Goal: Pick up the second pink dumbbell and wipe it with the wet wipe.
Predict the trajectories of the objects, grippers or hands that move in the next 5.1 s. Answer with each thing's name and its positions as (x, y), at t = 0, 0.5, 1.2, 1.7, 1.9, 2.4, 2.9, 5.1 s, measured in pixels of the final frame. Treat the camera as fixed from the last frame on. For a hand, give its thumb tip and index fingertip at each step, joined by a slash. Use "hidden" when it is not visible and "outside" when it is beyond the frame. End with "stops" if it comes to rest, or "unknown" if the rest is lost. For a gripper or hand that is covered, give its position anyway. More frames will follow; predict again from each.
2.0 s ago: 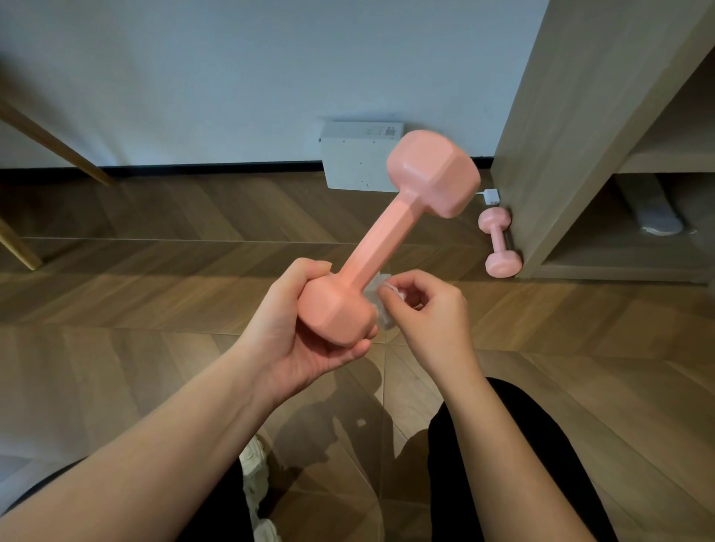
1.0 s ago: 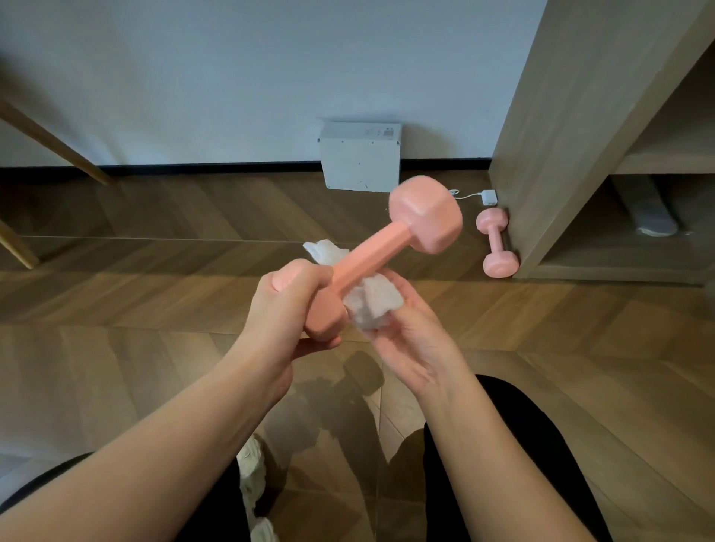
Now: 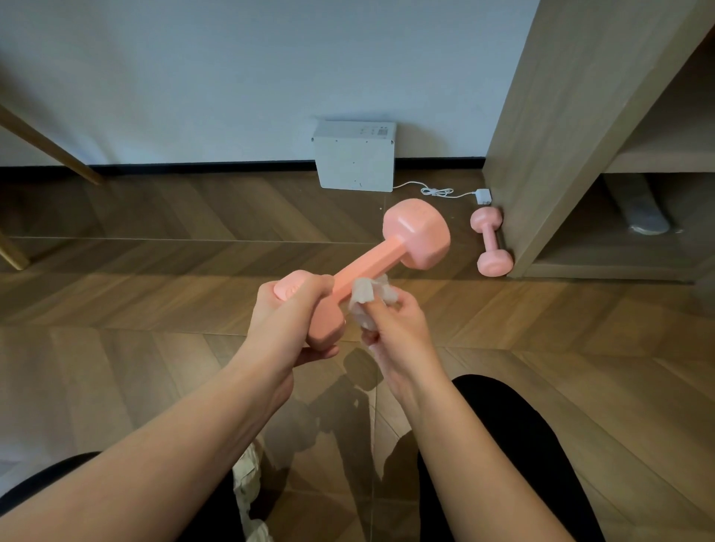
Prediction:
pink dumbbell: (366, 268) (365, 272) (392, 273) (421, 279) (435, 279) (430, 294) (409, 278) (429, 259)
white wet wipe: (369, 297) (371, 297) (365, 298) (391, 279) (412, 284) (417, 293) (387, 288) (403, 271)
left hand: (328, 281)/(311, 278) (329, 281)/(309, 280) (339, 267)/(357, 293) (394, 323)/(361, 253) (403, 332)/(374, 242) (405, 349)/(385, 262) (358, 291)/(361, 296) unknown
right hand: (355, 281)/(364, 279) (358, 288)/(364, 289) (358, 301)/(329, 282) (375, 259)/(357, 266) (404, 250)/(381, 250) (412, 260)/(392, 277) (371, 264)/(358, 268) (375, 263)/(359, 249)

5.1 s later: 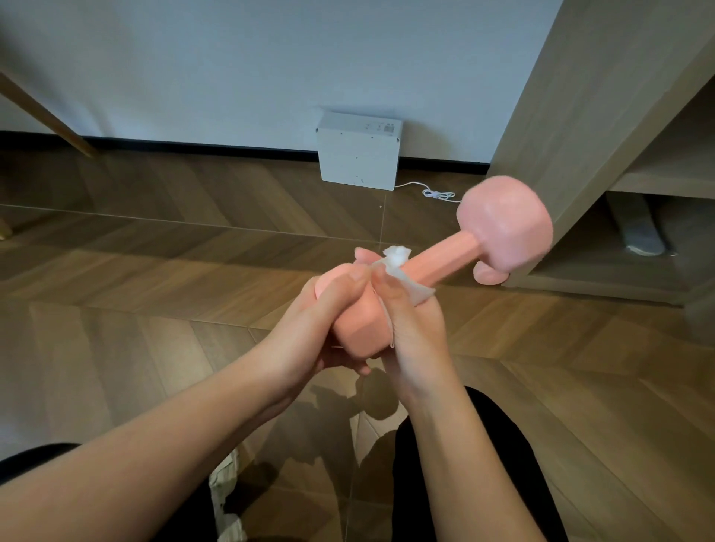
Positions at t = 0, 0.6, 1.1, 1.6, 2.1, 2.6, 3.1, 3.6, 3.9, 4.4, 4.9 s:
pink dumbbell: (430, 266) (408, 253) (424, 286) (427, 282) (411, 280) (413, 279) (404, 283) (401, 287) (411, 297) (414, 282) (422, 294)
white wet wipe: (402, 277) (388, 294) (382, 289) (388, 298) (379, 296) (382, 293) (375, 305) (446, 286) (459, 300) (453, 285) (470, 305)
right hand: (374, 267)/(358, 249) (360, 286)/(362, 277) (370, 285)/(369, 305) (373, 289)/(377, 318) (365, 287)/(374, 319) (370, 287)/(374, 314) (363, 291)/(365, 308) (442, 277)/(443, 272) (465, 282)/(452, 285) (471, 261)/(457, 276) (479, 280)/(458, 284)

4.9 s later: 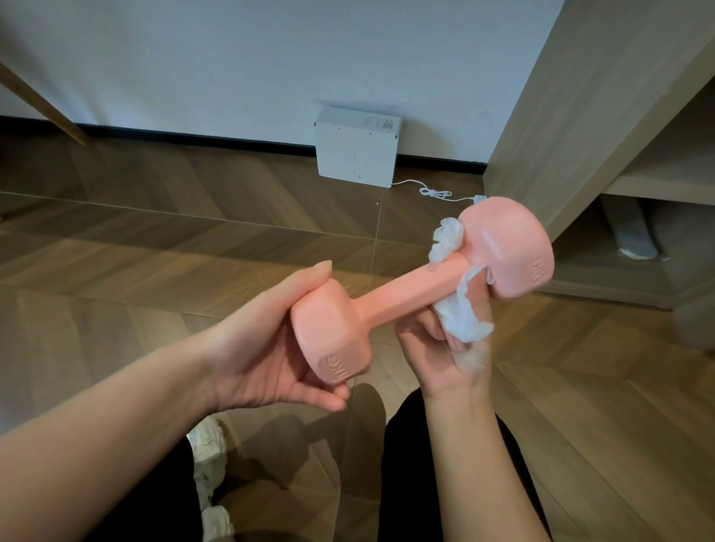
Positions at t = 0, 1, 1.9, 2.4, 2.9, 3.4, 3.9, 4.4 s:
pink dumbbell: (413, 291) (403, 276) (404, 282) (406, 272) (398, 281) (399, 288) (417, 302) (456, 321)
white wet wipe: (460, 302) (364, 296) (420, 282) (369, 301) (376, 291) (398, 291) (384, 313) (430, 324)
left hand: (339, 266)/(375, 327) (329, 254)/(353, 291) (360, 289)/(338, 261) (324, 266)/(376, 325) (318, 261)/(372, 313) (328, 266)/(359, 310) (365, 286)/(353, 298) (439, 342)/(396, 289)
right hand: (469, 278)/(450, 281) (350, 288)/(339, 292) (416, 264)/(409, 271) (352, 306)/(348, 282) (361, 285)/(355, 291) (375, 298)/(379, 281) (362, 313)/(364, 309) (401, 317)/(414, 315)

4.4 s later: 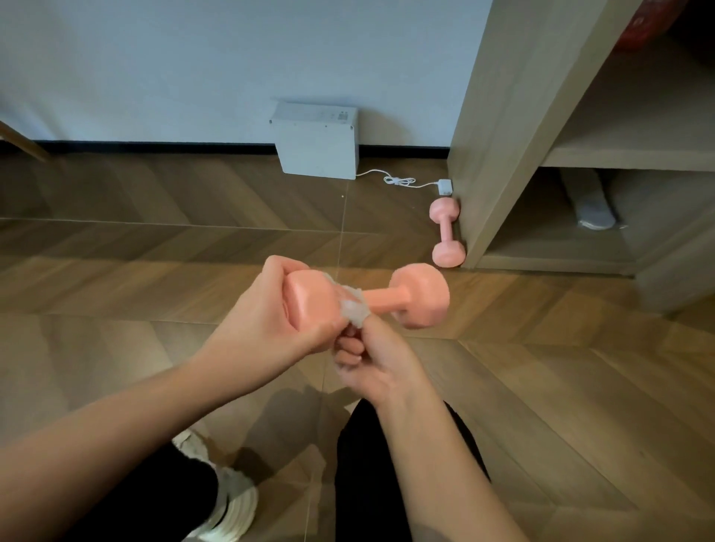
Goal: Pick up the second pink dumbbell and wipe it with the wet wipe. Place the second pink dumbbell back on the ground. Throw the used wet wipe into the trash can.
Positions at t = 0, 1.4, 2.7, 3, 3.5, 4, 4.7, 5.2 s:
pink dumbbell: (372, 301) (411, 219) (418, 222) stops
white wet wipe: (353, 306) (453, 264) hidden hidden hidden (466, 270) (532, 14) hidden
left hand: (346, 321)/(310, 274) (409, 255)/(413, 224) (419, 255)/(420, 235) (419, 256)/(424, 237) (419, 258)/(423, 238) (458, 269)/(456, 257) (439, 3)/(465, 22) unknown
right hand: (328, 302)/(332, 298) (452, 266)/(453, 263) (453, 260)/(456, 256) (452, 261)/(455, 256) (454, 262)/(455, 256) (463, 258)/(464, 256) (577, 28)/(572, 5) unknown

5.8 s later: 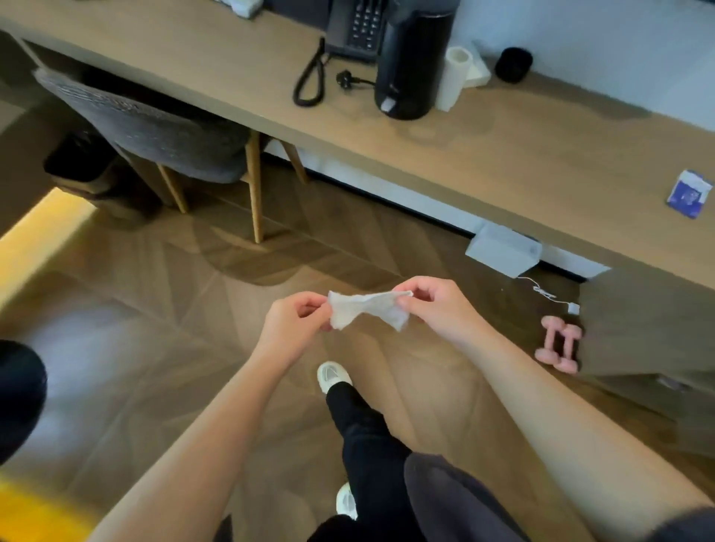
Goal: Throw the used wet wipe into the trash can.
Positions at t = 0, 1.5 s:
white wet wipe: (368, 308) outside
left hand: (327, 312)/(334, 310) outside
right hand: (395, 296)/(389, 297) (9, 102)/(4, 104)

